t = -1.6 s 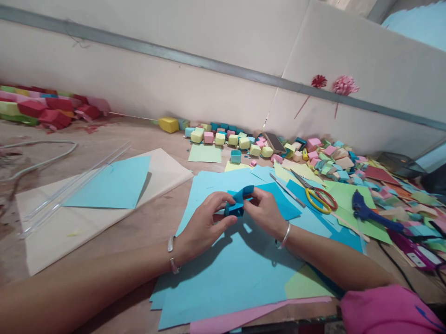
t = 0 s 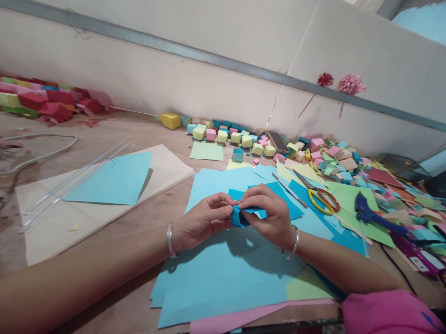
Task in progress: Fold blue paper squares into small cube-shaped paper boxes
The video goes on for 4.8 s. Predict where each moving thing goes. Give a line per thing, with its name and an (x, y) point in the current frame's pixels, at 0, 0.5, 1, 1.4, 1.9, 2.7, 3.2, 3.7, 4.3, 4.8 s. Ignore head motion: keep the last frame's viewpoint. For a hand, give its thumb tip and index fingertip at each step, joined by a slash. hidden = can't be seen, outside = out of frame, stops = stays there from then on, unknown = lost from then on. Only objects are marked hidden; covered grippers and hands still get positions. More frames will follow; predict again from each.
left hand: (236, 210)/(232, 208) (238, 222)/(235, 210) (237, 213)/(232, 209) (236, 211)/(230, 210) (234, 208)/(227, 209) (234, 205)/(228, 206) (237, 210)/(234, 211) (235, 210)/(236, 212) (235, 215)/(233, 218) (239, 217)/(236, 219)
right hand: (246, 210)/(238, 210) (245, 209)/(238, 201) (248, 209)/(237, 205) (249, 211)/(237, 206) (249, 207)/(245, 191) (248, 205)/(243, 208) (241, 210)/(242, 209) (242, 213)/(239, 214) (242, 214)/(238, 216) (246, 212)/(241, 218)

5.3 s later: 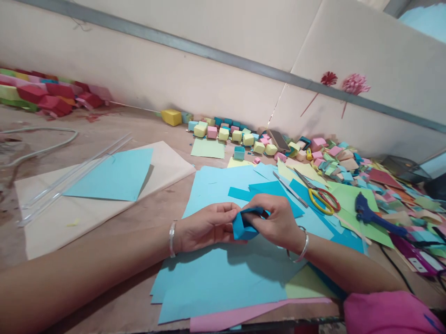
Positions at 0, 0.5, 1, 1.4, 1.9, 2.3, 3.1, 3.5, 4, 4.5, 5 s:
small dark blue paper box: (246, 225) (244, 222) (243, 219) (241, 221) (234, 219) (237, 220) (239, 216) (239, 218) (243, 223) (244, 219) (236, 201)
left hand: (240, 211)/(242, 217) (241, 211)/(240, 215) (239, 209)/(238, 212) (244, 224)/(241, 216) (229, 222)/(245, 209) (247, 233)/(246, 205) (239, 207)/(244, 213) (240, 210)/(242, 221) (244, 213)/(246, 227) (242, 210)/(243, 224) (234, 203)/(241, 197)
right hand: (246, 212)/(243, 219) (251, 211)/(248, 214) (260, 216)/(242, 215) (248, 216)/(242, 217) (241, 215)/(244, 225) (246, 214)/(248, 224) (242, 209)/(248, 217) (247, 210)/(251, 220) (250, 211)/(253, 223) (251, 213)/(242, 220) (243, 205)/(243, 190)

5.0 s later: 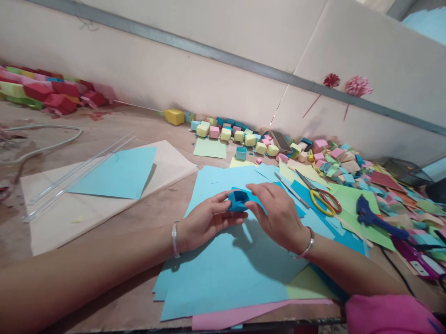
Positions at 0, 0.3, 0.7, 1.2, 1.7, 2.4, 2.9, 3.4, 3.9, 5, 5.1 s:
small dark blue paper box: (238, 200) (237, 202) (238, 206) (252, 172) (249, 175) stops
light blue paper square: (120, 173) (120, 173) (120, 173) (120, 173) (120, 173) (120, 173) (133, 169) (194, 191) (223, 254) (242, 263) (242, 266)
left hand: (236, 202)/(243, 196) (232, 204)/(240, 191) (235, 206)/(242, 196) (247, 239)/(251, 234) (249, 239)/(251, 238) unknown
right hand: (245, 205)/(245, 190) (246, 207)/(244, 208) (244, 210)/(244, 217) (257, 177)/(254, 177) (262, 179)/(251, 175) (232, 219)/(233, 220) (235, 219)/(233, 222) (238, 205)/(230, 207) (237, 200)/(231, 204) (234, 231)/(226, 223) (233, 240)/(225, 233)

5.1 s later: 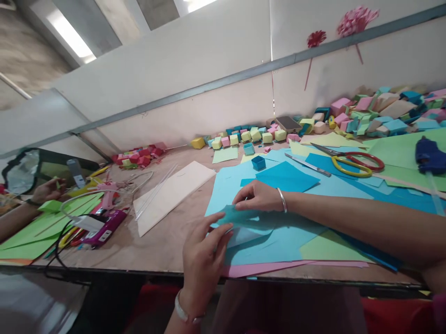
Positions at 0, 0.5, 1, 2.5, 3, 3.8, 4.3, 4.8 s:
light blue paper square: (242, 228) (234, 227) (225, 202) (227, 204) (230, 209) (231, 208) (233, 208) (243, 199)
left hand: (227, 232)/(232, 227) (218, 213)/(216, 212) (226, 185)/(221, 187) (226, 189)/(222, 189) (229, 195)/(225, 184) (231, 194)/(228, 190) (231, 196)/(230, 189) (230, 197)/(230, 202)
right hand: (235, 211)/(233, 210) (229, 211)/(237, 218) (233, 199)/(236, 199) (240, 190)/(240, 193) (234, 190)/(233, 193) (232, 194)/(234, 196) (236, 190)/(238, 196) (248, 180)/(251, 186)

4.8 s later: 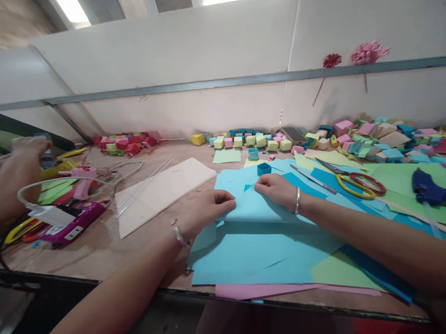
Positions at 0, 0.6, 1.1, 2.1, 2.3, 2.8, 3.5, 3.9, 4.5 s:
light blue paper square: (251, 207) (249, 194) (250, 203) (249, 209) (249, 210) (250, 207) (247, 206) stops
left hand: (238, 204)/(236, 208) (231, 198)/(224, 204) (227, 210)/(228, 212) (223, 215)/(228, 219) (223, 217)/(244, 211) (251, 225)/(258, 216) (242, 242)/(234, 237) (227, 237)/(219, 228) (255, 243)/(259, 223)
right hand: (255, 187)/(258, 193) (261, 179)/(262, 184) (258, 189)/(259, 192) (256, 194)/(259, 193) (256, 194)/(258, 193) (255, 194)/(256, 192) stops

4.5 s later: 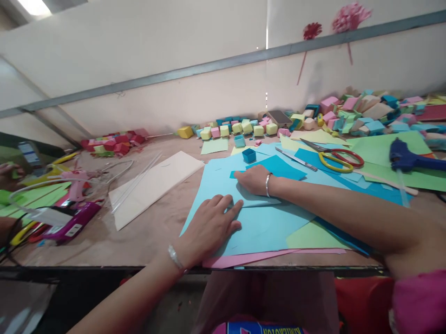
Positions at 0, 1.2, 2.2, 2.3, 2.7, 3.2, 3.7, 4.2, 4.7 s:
light blue paper square: (231, 192) (238, 196) (237, 195) (235, 196) (238, 188) (234, 178) (230, 176) (230, 175) (227, 177)
left hand: (239, 223)/(243, 205) (286, 231)/(282, 212) (225, 237)/(217, 221) (209, 233)/(203, 222) (215, 180)/(216, 174) (216, 180)/(213, 175) (210, 179)/(211, 172) (212, 176)/(208, 165) (213, 190)/(212, 167)
right hand: (244, 181)/(240, 179) (243, 182)/(247, 181) (243, 181)/(245, 180) (243, 181)/(245, 180) (240, 169)/(242, 171) (244, 158)/(246, 162) (238, 167)/(240, 162) (241, 164)/(244, 166) (243, 159)/(251, 165)

